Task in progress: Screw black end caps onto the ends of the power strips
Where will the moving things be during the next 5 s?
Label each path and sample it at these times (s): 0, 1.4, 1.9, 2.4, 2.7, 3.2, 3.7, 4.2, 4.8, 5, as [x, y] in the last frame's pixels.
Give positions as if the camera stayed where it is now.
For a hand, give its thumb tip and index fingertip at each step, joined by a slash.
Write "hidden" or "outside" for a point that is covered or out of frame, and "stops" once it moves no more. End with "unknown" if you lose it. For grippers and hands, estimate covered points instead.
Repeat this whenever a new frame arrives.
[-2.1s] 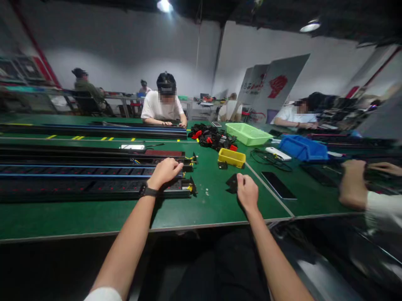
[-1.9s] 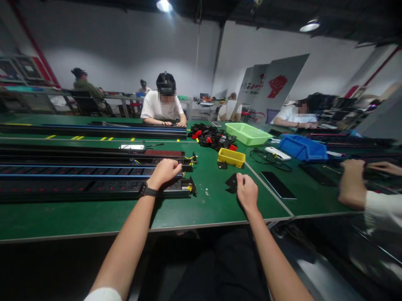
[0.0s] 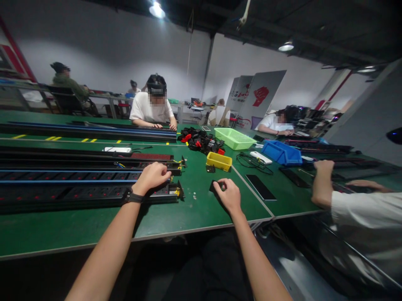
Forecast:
black plastic end cap: [217, 186] [226, 184] [230, 186] stops
black plastic end cap: [210, 169] [210, 169] [210, 169] [210, 170] [209, 171] [209, 172] [205, 175] [206, 176] [205, 174] [208, 177]
right hand: [215, 182]/[218, 185] [226, 183]/[231, 179] [212, 179]/[211, 175] [202, 174]/[206, 166] [203, 173]/[206, 168] [208, 173]/[211, 173] [209, 172]/[208, 170] [210, 172]/[208, 170] [205, 177]/[206, 167] [208, 174]/[208, 170]

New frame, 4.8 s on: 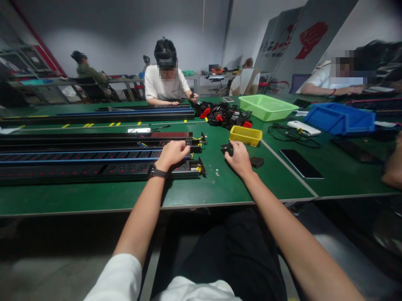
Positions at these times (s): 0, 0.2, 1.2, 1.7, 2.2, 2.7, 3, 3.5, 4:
right hand: [226, 153]/[228, 142] [230, 150]/[230, 146] [224, 150]/[228, 153] [223, 151]/[227, 153] [221, 152]/[227, 153] [207, 138]/[208, 138] [204, 134]/[205, 129] [200, 136]/[200, 135] [208, 136]/[206, 137]

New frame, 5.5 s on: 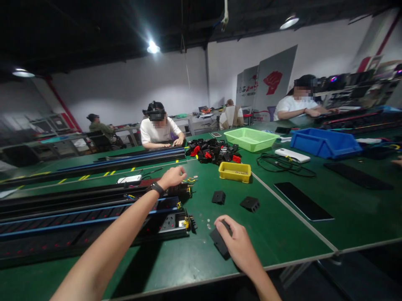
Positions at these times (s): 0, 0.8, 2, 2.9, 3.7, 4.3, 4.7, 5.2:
black plastic end cap: [220, 240] [220, 239] [221, 240] [220, 239] [221, 221] [223, 220] [218, 222] [213, 225]
left hand: [186, 174]/[185, 175] [189, 177]/[186, 180] [177, 176]/[174, 183] [179, 237]/[170, 254] [180, 245]/[174, 264] [181, 247]/[174, 263] stops
right hand: [216, 221]/[214, 227] [216, 222]/[214, 228] [217, 221]/[214, 228] [217, 222]/[215, 227] [224, 218]/[224, 216] [225, 214]/[226, 209] [223, 216]/[226, 217] [215, 213]/[218, 213]

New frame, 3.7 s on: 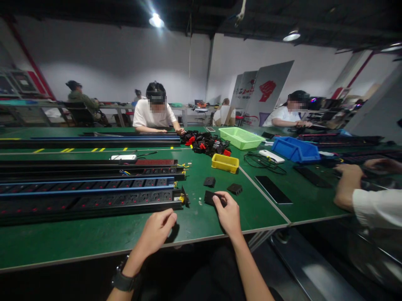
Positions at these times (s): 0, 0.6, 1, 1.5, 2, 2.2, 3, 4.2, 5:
black plastic end cap: [185, 197] [185, 197] [185, 197] [185, 197] [191, 193] [195, 191] stops
right hand: [215, 196]/[214, 196] [215, 193]/[216, 190] [213, 196]/[214, 197] [207, 192]/[209, 193] [193, 194]/[194, 202] [195, 193]/[197, 200] [190, 201]/[188, 195] stops

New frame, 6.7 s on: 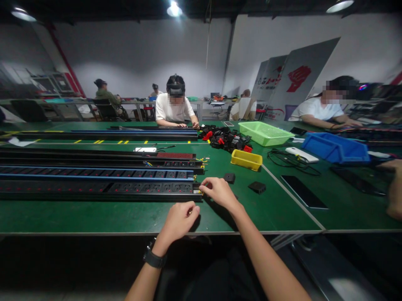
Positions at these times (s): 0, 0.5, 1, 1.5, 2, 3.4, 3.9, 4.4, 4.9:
brass screw: hidden hidden hidden hidden hidden [184, 218] [197, 213] [207, 208] [213, 203]
left hand: [198, 208]/[192, 219] [194, 203]/[194, 217] [187, 186]/[189, 195] [198, 186]/[196, 189] [198, 187]/[195, 191] [188, 213]/[179, 227] [205, 216]/[191, 229] [210, 211]/[205, 210] [204, 211]/[208, 211]
right hand: [202, 187]/[202, 189] [205, 188]/[203, 188] [205, 187]/[201, 188] [205, 188]/[200, 186] [202, 189]/[198, 186] [224, 195]/[220, 195] [216, 202]/[213, 205] [213, 207]/[211, 213] [217, 204]/[214, 207]

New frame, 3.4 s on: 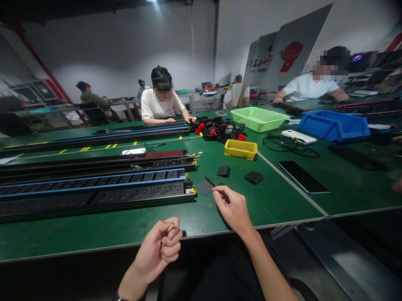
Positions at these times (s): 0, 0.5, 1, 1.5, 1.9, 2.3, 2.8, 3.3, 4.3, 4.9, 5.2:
brass screw: [170, 227] [187, 216] [199, 209] [206, 202] [205, 204] [204, 205] [205, 205] [205, 205] [203, 206] hidden hidden
left hand: [174, 221]/[167, 237] [195, 219]/[181, 235] [202, 212]/[198, 211] [196, 212]/[201, 210] [196, 210]/[201, 206] [188, 224]/[188, 205] [168, 234]/[167, 224] [170, 233]/[170, 225] stops
right hand: [215, 192]/[212, 192] [208, 201]/[205, 204] [204, 208]/[203, 214] [209, 203]/[207, 207] [210, 204]/[207, 207] [208, 206]/[206, 206] [209, 200]/[207, 198] [209, 201]/[207, 204] [205, 204]/[203, 200] [210, 197]/[206, 200] [211, 199]/[203, 198]

